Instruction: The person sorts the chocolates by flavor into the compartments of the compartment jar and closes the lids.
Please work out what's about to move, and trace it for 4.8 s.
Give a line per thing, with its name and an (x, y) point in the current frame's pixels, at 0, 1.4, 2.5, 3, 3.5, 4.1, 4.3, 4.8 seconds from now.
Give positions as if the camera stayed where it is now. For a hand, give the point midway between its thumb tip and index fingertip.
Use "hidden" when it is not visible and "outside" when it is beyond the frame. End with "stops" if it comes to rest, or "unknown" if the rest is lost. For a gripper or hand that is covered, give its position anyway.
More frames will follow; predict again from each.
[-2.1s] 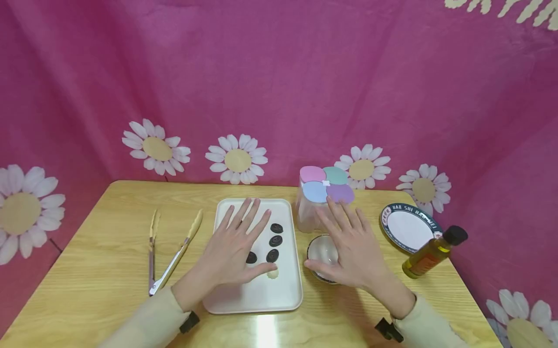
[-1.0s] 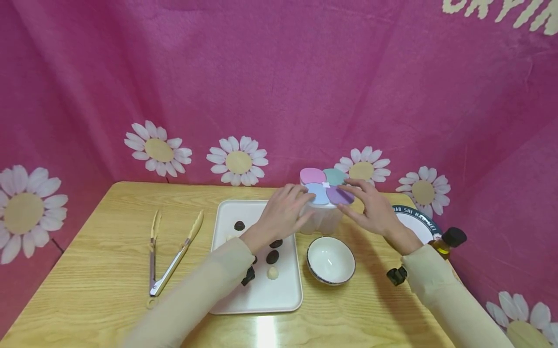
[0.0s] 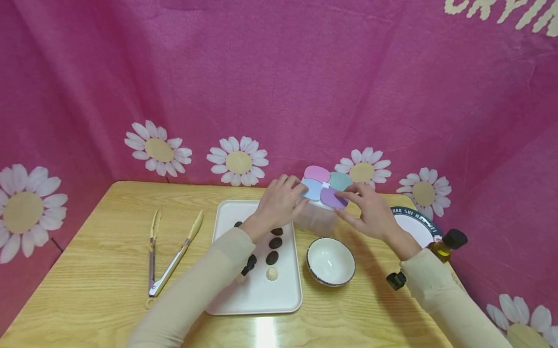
purple flip lid: (333, 198) (329, 198) (330, 186) stops
left hand: (310, 194) (316, 193) (316, 193) (316, 193) (297, 195) (215, 219) (191, 228) (171, 253)
right hand: (337, 202) (330, 203) (344, 187) stops

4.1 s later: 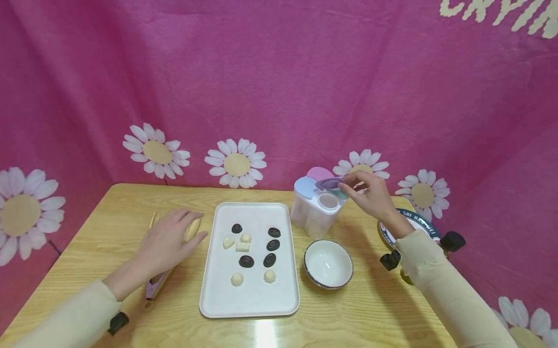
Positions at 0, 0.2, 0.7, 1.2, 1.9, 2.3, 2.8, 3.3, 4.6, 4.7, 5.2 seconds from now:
metal tongs with yellow tips: (160, 276) (160, 276) (160, 276) (167, 255) (180, 241) (194, 230) (205, 251) stops
left hand: (212, 221) (188, 230) (168, 255) (176, 257) (180, 239) (193, 233) (208, 252) (209, 259) (208, 255) stops

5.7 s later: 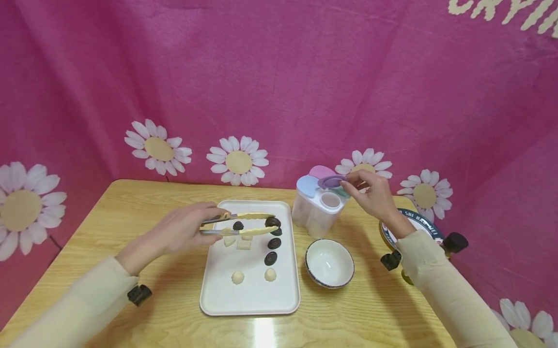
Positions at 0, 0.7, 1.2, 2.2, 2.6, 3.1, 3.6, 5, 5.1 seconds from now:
metal tongs with yellow tips: (229, 224) (274, 203) (293, 198) (261, 211) (238, 234) (231, 256) (234, 259) (247, 228) (252, 223)
dark oval chocolate: (273, 222) (317, 198) (332, 197) (320, 227) stops
dark oval chocolate: (271, 258) (271, 258) (271, 258) (271, 258) (271, 258) (271, 258) (271, 258) (289, 224) (294, 218)
left hand: (231, 225) (273, 203) (291, 198) (261, 211) (238, 233) (232, 253) (235, 256) (248, 230) (252, 226)

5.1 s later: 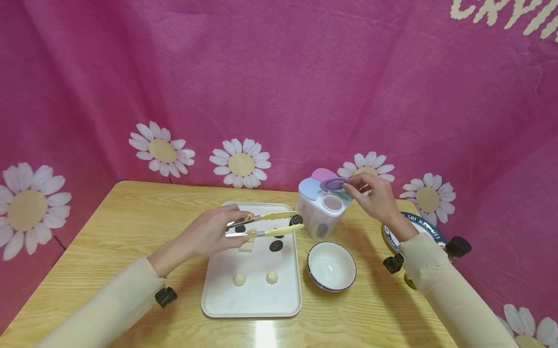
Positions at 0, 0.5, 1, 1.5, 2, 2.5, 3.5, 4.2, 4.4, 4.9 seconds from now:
metal tongs with yellow tips: (254, 225) (283, 209) (296, 203) (292, 204) (262, 210) (244, 234) (246, 248) (246, 246) (246, 238) (262, 214)
dark oval chocolate: (296, 220) (325, 205) (335, 197) hidden hidden hidden hidden hidden hidden hidden
dark oval chocolate: (276, 246) (276, 246) (276, 246) (276, 246) (276, 246) (276, 246) (276, 246) (278, 242) (282, 234) (303, 209)
left hand: (255, 227) (281, 211) (294, 204) (291, 205) (262, 212) (245, 234) (242, 246) (243, 244) (246, 239) (263, 216)

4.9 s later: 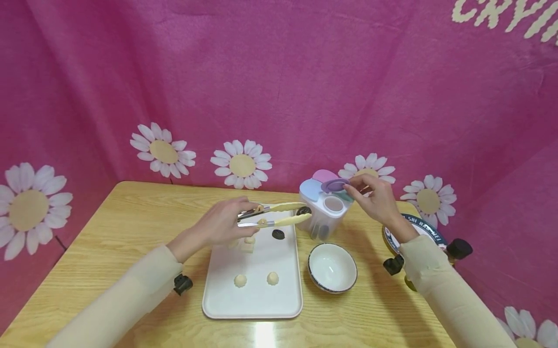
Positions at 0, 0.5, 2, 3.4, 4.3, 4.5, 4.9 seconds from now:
metal tongs with yellow tips: (263, 216) (288, 202) (265, 208) (249, 236) (245, 232) (248, 223) (259, 209)
dark oval chocolate: (304, 211) (328, 198) hidden hidden hidden hidden hidden
dark oval chocolate: (278, 234) (278, 234) (278, 234) (278, 234) (278, 229) (283, 220) (301, 205)
left hand: (264, 217) (287, 204) (266, 210) (250, 234) (246, 231) (249, 225) (260, 210)

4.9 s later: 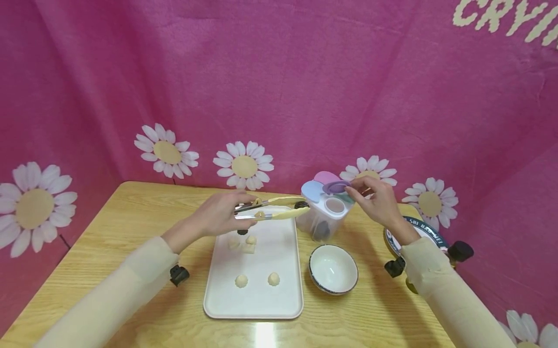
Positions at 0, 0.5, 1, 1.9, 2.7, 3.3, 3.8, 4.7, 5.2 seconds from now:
metal tongs with yellow tips: (261, 210) (287, 203) (299, 202) (248, 210) (212, 225) (212, 226) (212, 226) (247, 210) (280, 204)
dark oval chocolate: (302, 205) (325, 200) (335, 200) hidden hidden hidden hidden hidden hidden
dark round chocolate: (242, 231) (242, 231) (242, 231) (242, 231) (242, 231) (242, 227) (242, 226) (283, 206) (318, 201)
left hand: (261, 210) (286, 204) (297, 204) (250, 210) (214, 224) (213, 227) (213, 228) (247, 211) (280, 207)

